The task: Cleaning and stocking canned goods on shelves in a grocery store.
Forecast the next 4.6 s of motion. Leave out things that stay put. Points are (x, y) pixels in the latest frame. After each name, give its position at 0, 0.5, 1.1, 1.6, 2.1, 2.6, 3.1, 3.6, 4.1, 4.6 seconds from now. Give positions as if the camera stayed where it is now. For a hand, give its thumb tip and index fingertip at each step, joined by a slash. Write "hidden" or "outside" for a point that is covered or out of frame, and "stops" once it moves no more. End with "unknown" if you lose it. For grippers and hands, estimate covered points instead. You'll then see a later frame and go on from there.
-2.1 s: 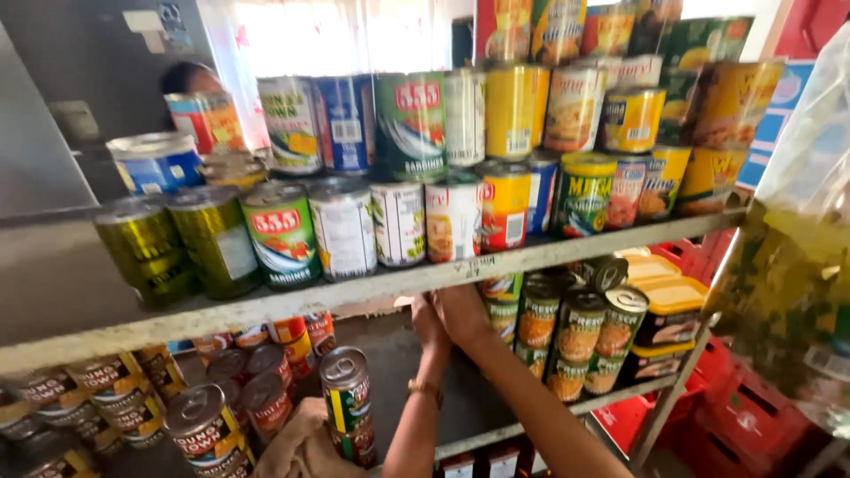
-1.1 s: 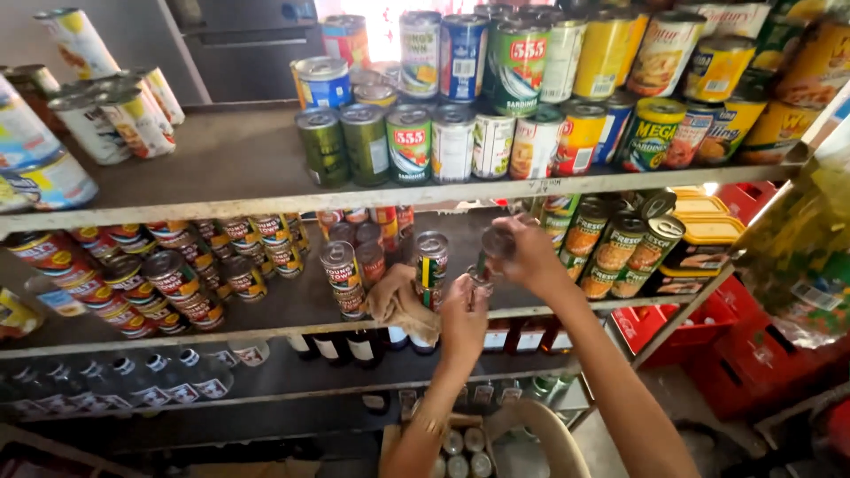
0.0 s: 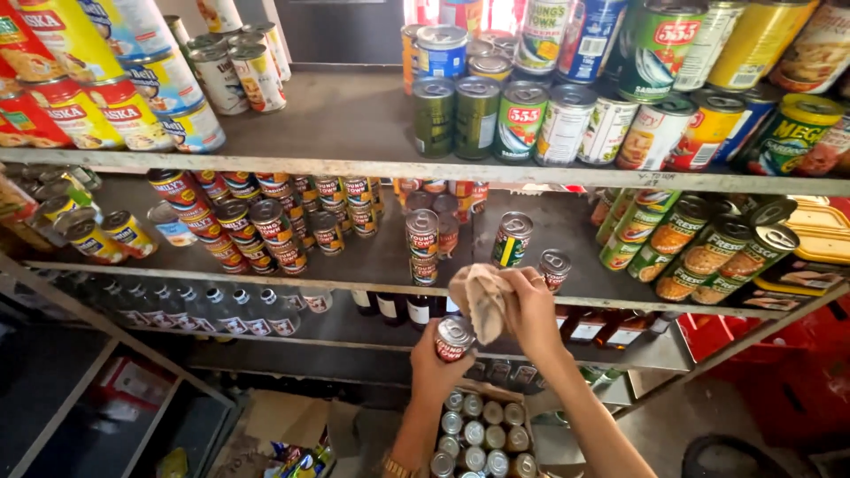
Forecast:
red Young's Town sardine can: (453, 339) (459, 315) (443, 307) (438, 347) (440, 368) (445, 381) (448, 393) (450, 393) (441, 376) (445, 386)
beige cloth: (481, 297) (468, 286) (450, 282) (459, 337) (465, 362) (472, 373) (473, 392) (482, 393) (465, 415) (469, 407)
left hand: (475, 346)/(451, 318) (480, 325)/(454, 281) (470, 319)/(444, 278) (460, 353)/(444, 318) (469, 379)/(447, 342) (475, 395)/(451, 351) (470, 400)/(454, 358) (473, 402)/(456, 364) (413, 362)/(449, 364) (422, 377)/(459, 377)
right hand: (505, 286)/(498, 268) (490, 282)/(489, 264) (457, 283)/(459, 261) (448, 337)/(445, 310) (449, 355)/(449, 330) (454, 368)/(450, 344) (453, 393)/(446, 355) (463, 393)/(456, 343) (473, 417)/(473, 382) (467, 417)/(463, 397)

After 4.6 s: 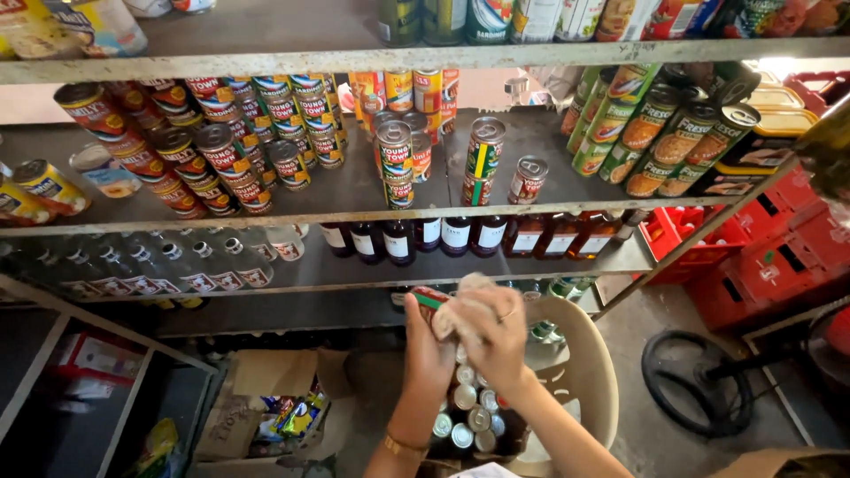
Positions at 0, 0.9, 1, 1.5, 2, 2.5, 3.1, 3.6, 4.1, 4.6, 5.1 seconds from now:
red Young's Town sardine can: (429, 304) (411, 285) (415, 281) (422, 282) (431, 284) (420, 288) (441, 311) (434, 297) (431, 302) (440, 309) (439, 310)
beige cloth: (460, 311) (456, 304) (456, 286) (422, 295) (456, 302) (449, 296) (472, 277) (479, 267) (458, 284) stops
left hand: (405, 299)/(442, 294) (384, 283)/(390, 276) (390, 278)/(393, 272) (407, 292)/(414, 271) (405, 278)/(429, 273) (418, 283)/(422, 283) (412, 278)/(438, 284) (444, 283)/(444, 286) (420, 288)/(430, 285) (422, 280)/(440, 283) (420, 278)/(446, 282)
right hand: (457, 322)/(452, 302) (445, 318)/(441, 301) (450, 306)/(450, 291) (423, 304)/(420, 256) (448, 306)/(452, 261) (446, 305)/(451, 271) (474, 283)/(466, 271) (466, 265)/(464, 256) (449, 284)/(455, 252) (447, 296)/(459, 258) (450, 298)/(452, 282)

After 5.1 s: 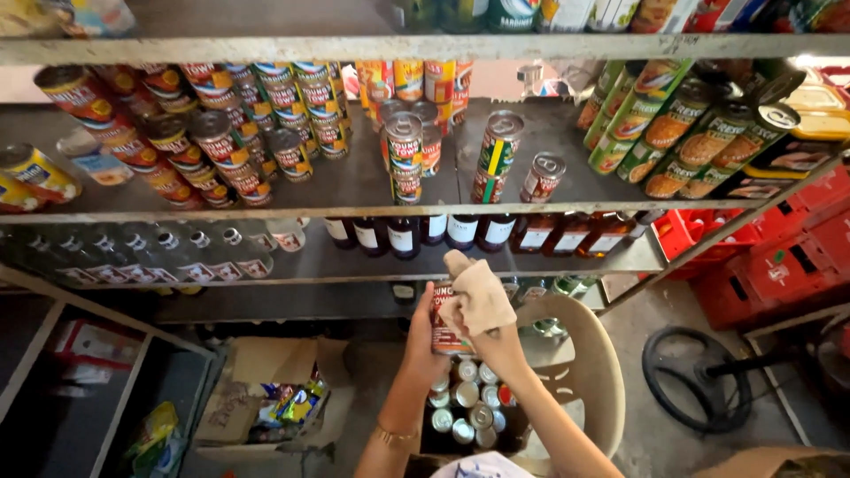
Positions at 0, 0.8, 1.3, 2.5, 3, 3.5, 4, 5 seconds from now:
red Young's Town sardine can: (449, 320) (447, 305) (446, 296) (449, 321) (436, 328) (452, 323) (451, 329) (427, 316)
beige cloth: (477, 296) (457, 315) (479, 297) (511, 268) (465, 298) (478, 283) (479, 290) (468, 321)
left hand: (431, 286)/(457, 291) (438, 290)/(456, 287) (422, 279)/(448, 286) (444, 312)/(439, 291) (479, 339)/(454, 286) (477, 346)/(451, 293) (478, 351)/(456, 295) (451, 335)/(437, 289)
right hand: (462, 309)/(464, 293) (459, 313)/(473, 266) (458, 314)/(465, 291) (516, 260)/(499, 258) (456, 307)/(453, 273) (460, 315)/(459, 278) (473, 328)/(462, 280) (479, 331)/(456, 312)

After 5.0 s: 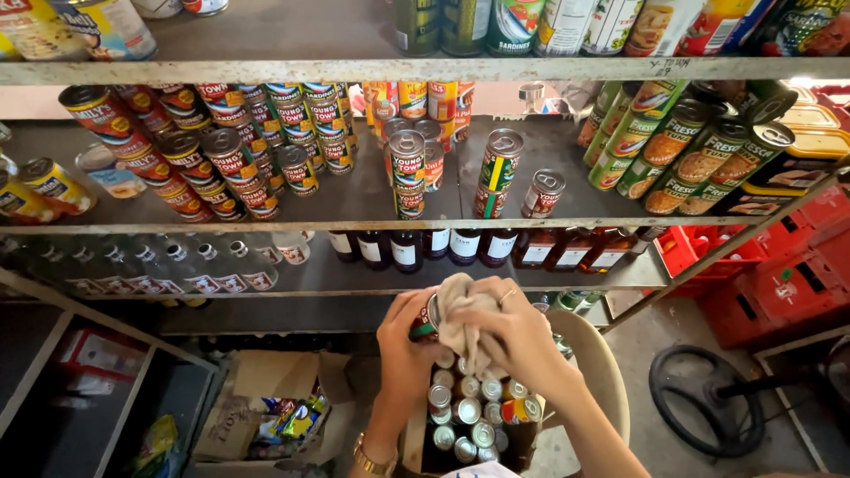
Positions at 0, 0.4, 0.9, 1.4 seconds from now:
beige cloth: (467, 323) (480, 306) (438, 316) (445, 310)
left hand: (451, 338)/(438, 292) (456, 330)/(432, 293) (413, 297)/(444, 287) (406, 285)/(441, 279)
right hand: (478, 333)/(456, 314) (493, 312)/(473, 288) (446, 350)/(425, 326) (468, 342)/(439, 324)

